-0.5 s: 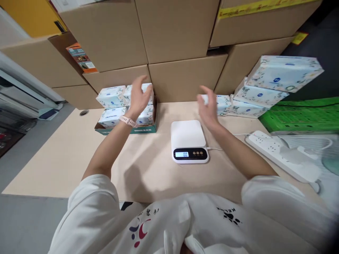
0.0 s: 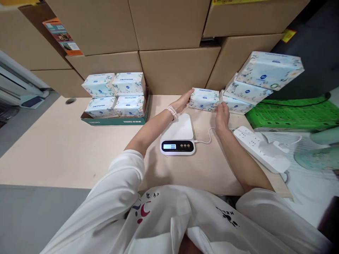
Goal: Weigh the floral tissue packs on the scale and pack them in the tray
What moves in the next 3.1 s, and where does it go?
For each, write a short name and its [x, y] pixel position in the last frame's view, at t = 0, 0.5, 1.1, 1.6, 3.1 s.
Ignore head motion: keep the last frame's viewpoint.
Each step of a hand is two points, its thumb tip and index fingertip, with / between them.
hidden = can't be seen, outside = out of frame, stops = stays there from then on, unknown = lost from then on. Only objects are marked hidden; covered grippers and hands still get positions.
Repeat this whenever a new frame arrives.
floral tissue pack: [204, 99] [196, 93] [178, 118] stops
left hand: [196, 86]/[196, 91] [178, 91]/[188, 91] [150, 128]/[154, 123] [145, 127]/[155, 125] [151, 122]/[158, 118]

